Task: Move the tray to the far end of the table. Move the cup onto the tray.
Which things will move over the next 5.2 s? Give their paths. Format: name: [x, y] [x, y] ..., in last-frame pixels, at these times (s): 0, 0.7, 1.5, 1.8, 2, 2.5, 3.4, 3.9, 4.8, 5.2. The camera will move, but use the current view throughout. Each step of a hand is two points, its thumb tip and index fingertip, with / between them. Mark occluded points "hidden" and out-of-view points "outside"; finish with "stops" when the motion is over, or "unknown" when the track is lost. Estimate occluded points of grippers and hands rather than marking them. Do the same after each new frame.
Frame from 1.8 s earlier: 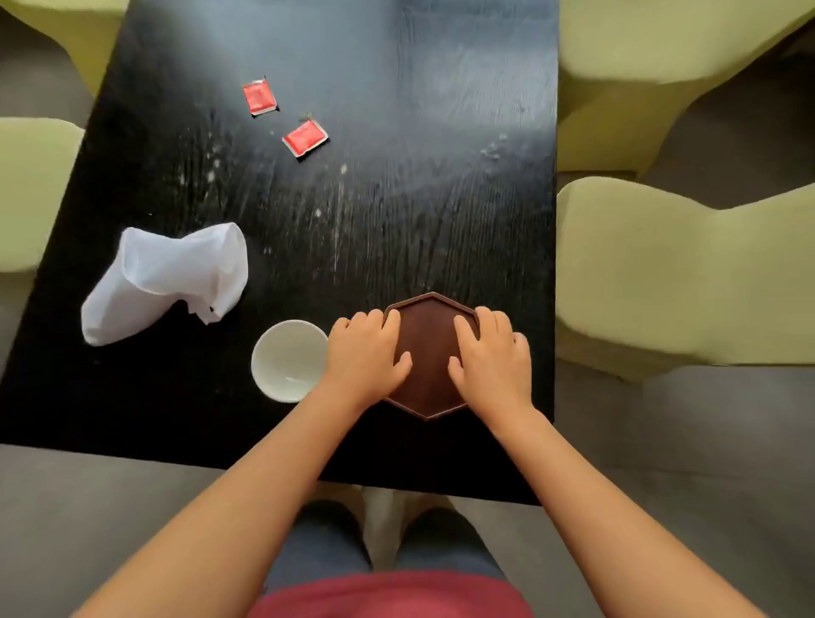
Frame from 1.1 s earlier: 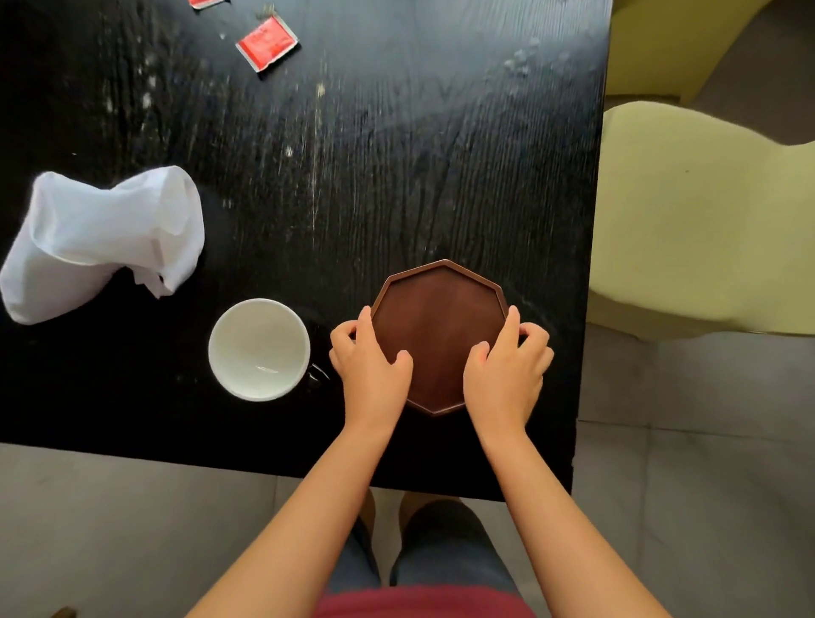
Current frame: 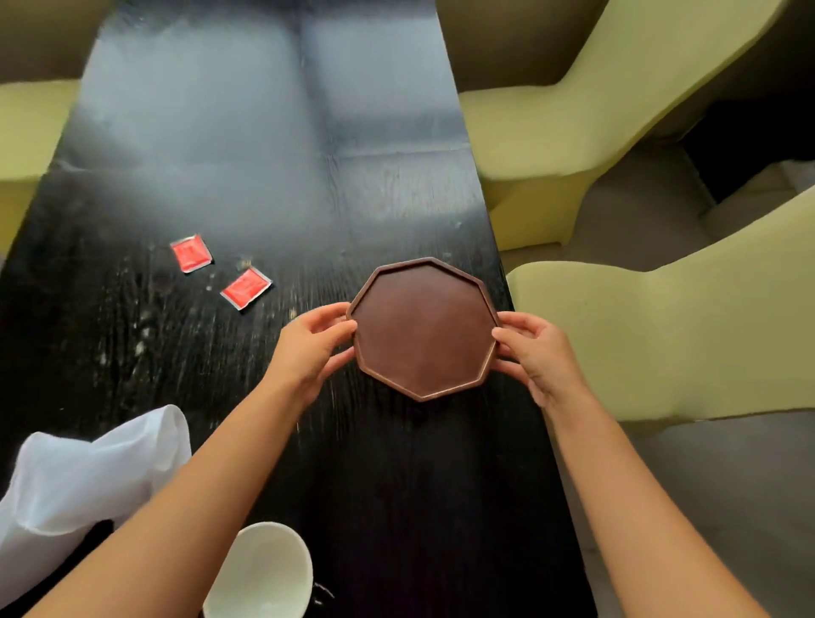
brown octagonal tray: [423, 327] [418, 303] [417, 295] stops
black cup with white interior: [259, 576] [259, 576] [259, 576] [259, 576] [259, 576] [259, 576] [269, 571] [293, 534] [394, 358] [437, 286]
left hand: [353, 326]/[356, 309] [364, 301]/[361, 280] [360, 305]/[368, 275] [365, 301]/[357, 274] [354, 318]/[350, 305] [208, 568]/[196, 530] outside/[223, 550] outside/[241, 511] [365, 411]/[338, 349] [415, 308]/[404, 275]
right hand: [493, 332]/[494, 317] [478, 302]/[477, 303] [473, 295]/[467, 279] [472, 292]/[471, 279] [438, 304]/[437, 292] [306, 545]/[312, 503] [294, 601]/[307, 533] [329, 566]/[325, 499] [420, 394]/[430, 342] [461, 304]/[477, 279]

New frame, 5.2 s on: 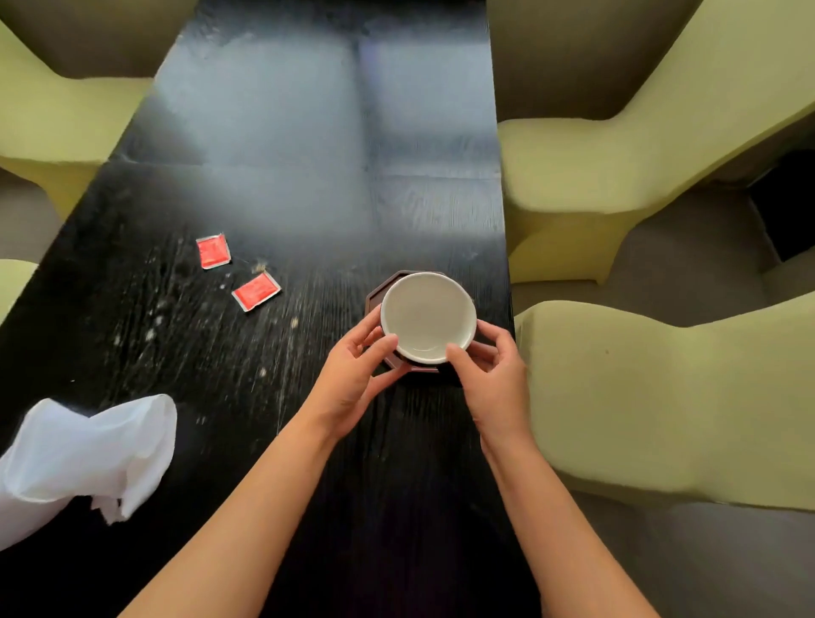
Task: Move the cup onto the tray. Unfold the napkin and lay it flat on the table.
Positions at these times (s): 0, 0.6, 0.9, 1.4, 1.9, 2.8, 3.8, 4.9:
black cup with white interior: [428, 320] [426, 298] [419, 306] [418, 307] [420, 311] stops
white cloth napkin: [83, 459] [83, 459] [83, 459] [83, 459] [83, 459] [83, 459] [83, 459] outside
left hand: [400, 340]/[397, 304] [394, 291]/[402, 275] [386, 299]/[394, 283] [391, 310]/[394, 279] [392, 314]/[390, 286] [203, 362]/[178, 328] outside outside
right hand: [446, 343]/[467, 320] [454, 305]/[456, 288] [447, 312]/[451, 296] [451, 312]/[455, 291] [452, 314]/[452, 294] [255, 338]/[283, 306] outside/[12, 498] outside

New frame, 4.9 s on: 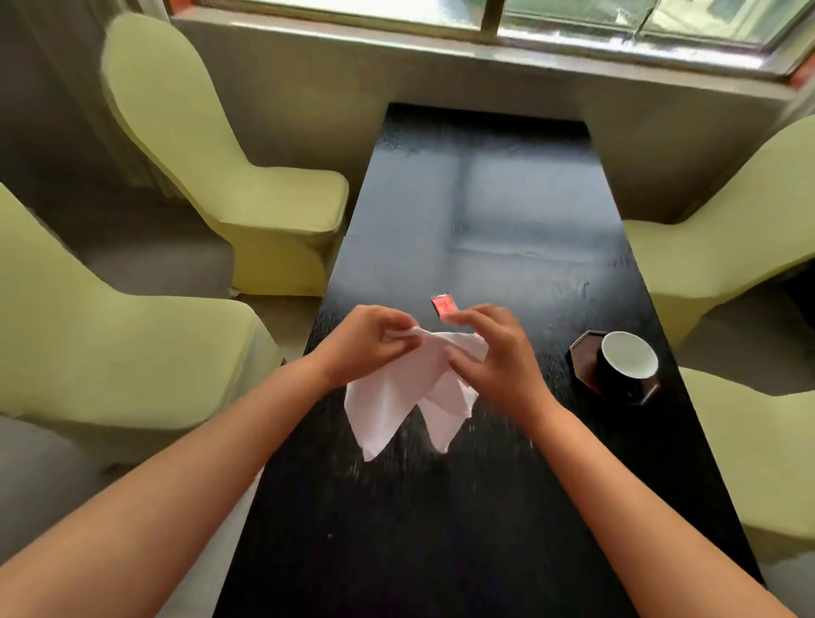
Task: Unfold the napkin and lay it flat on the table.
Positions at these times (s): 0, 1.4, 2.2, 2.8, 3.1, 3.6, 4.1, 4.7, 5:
white cloth napkin: [411, 382] [464, 399] [473, 335] [502, 351] [473, 431] [463, 457] [461, 481] stops
left hand: [418, 337]/[420, 338] [481, 321]/[509, 271] [405, 216]/[391, 221] [360, 359]/[359, 358] [360, 521]/[367, 529] [352, 597]/[363, 583] outside/[357, 602] [431, 568]/[423, 520] [401, 541]/[386, 498]
right hand: [450, 352]/[445, 322] [499, 316]/[476, 303] [612, 243]/[607, 244] [681, 360]/[673, 373] [608, 526]/[598, 534] [579, 610]/[575, 604] outside [535, 583]/[547, 539] [526, 553]/[545, 512]

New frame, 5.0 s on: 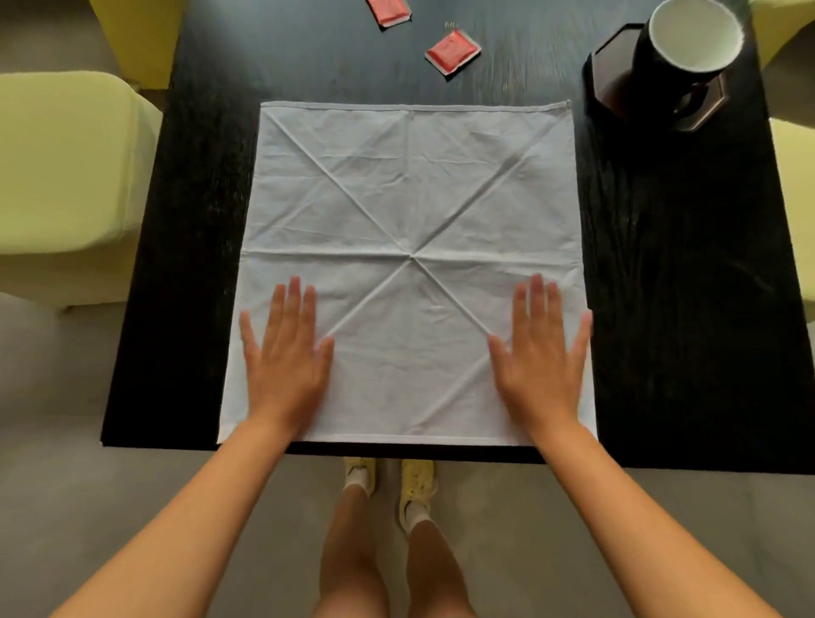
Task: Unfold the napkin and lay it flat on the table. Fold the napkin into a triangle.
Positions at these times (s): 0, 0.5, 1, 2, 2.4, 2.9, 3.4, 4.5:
white cloth napkin: [411, 259] [416, 265] [411, 271] [410, 257] [413, 258] [414, 258] [417, 259] [354, 233]
left hand: [328, 335]/[305, 287] [342, 246]/[335, 206] [390, 155]/[395, 117] [513, 378]/[513, 327] [547, 426]/[551, 371] [550, 436]/[555, 373] [503, 362]/[505, 374] [251, 147]/[259, 157]
right hand: [495, 333]/[526, 285] [524, 232]/[543, 192] [478, 143]/[489, 101] [573, 426]/[601, 388] [573, 417]/[584, 416] [564, 398]/[563, 401] [536, 333]/[524, 313] [313, 92]/[311, 95]

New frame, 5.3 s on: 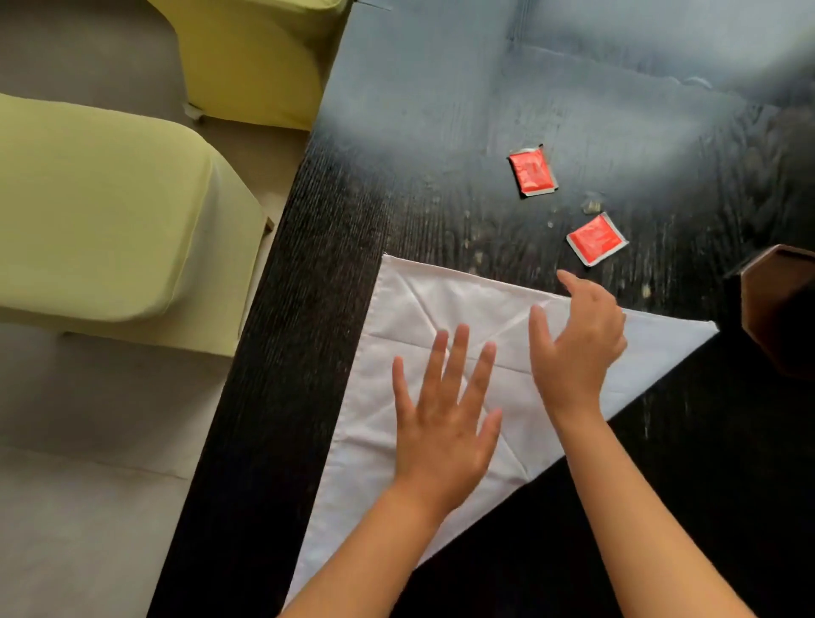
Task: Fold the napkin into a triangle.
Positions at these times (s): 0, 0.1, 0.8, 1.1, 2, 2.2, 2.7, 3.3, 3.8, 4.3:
white cloth napkin: [452, 395] [448, 390] [448, 381] [451, 377] [496, 475] [499, 475] [496, 475] [499, 481] [516, 479] [529, 486]
left hand: [492, 406]/[483, 341] [508, 436]/[503, 376] [503, 440]/[499, 380] [503, 441]/[502, 381] [556, 550]/[568, 486] [584, 544]/[585, 481] [580, 544]/[572, 474] [617, 583]/[607, 512] [492, 560]/[476, 487] [285, 530]/[258, 468]
right hand: [533, 304]/[558, 273] [589, 349]/[635, 328] [683, 326]/[694, 332] [697, 328]/[702, 329] outside [587, 547]/[633, 505] [732, 585]/[771, 549] [734, 588]/[777, 551] [594, 558]/[622, 499] [514, 520]/[527, 462]

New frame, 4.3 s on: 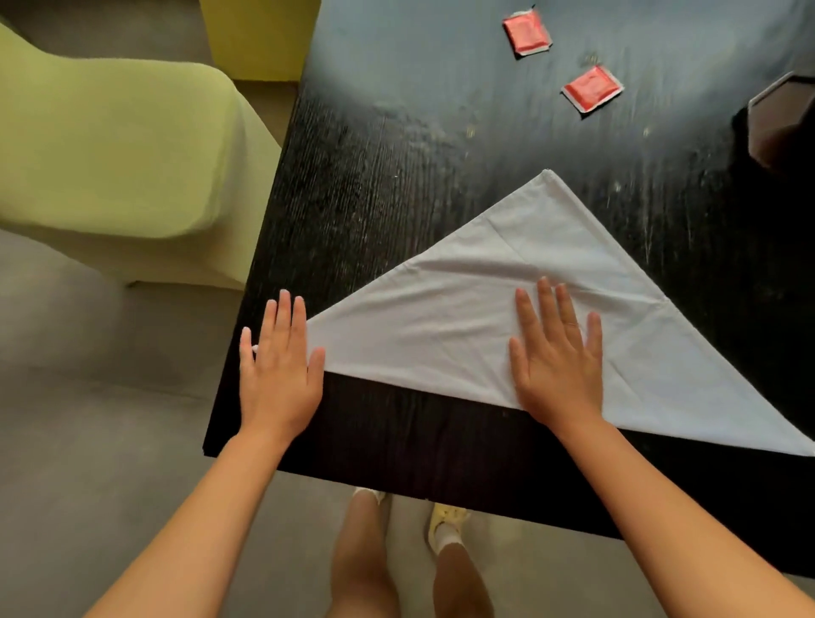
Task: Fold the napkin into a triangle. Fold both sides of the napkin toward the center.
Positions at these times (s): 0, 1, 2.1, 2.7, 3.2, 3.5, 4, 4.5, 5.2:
white cloth napkin: [535, 325] [523, 327] [541, 321] [539, 309] [492, 294] stops
left hand: [315, 346]/[290, 300] [488, 364]/[478, 307] [588, 341]/[576, 284] [572, 362]/[534, 313] [556, 366]/[545, 305] [539, 368]/[541, 318] [550, 373]/[535, 323] [548, 372]/[534, 319] [517, 445]/[526, 397]
right hand: [517, 337]/[528, 288] [523, 209]/[519, 159] [813, 426]/outside [708, 203]/[691, 230] [572, 164]/[568, 192] [561, 160]/[569, 187] [531, 268]/[522, 221] [562, 291]/[572, 240] [581, 285]/[586, 232]

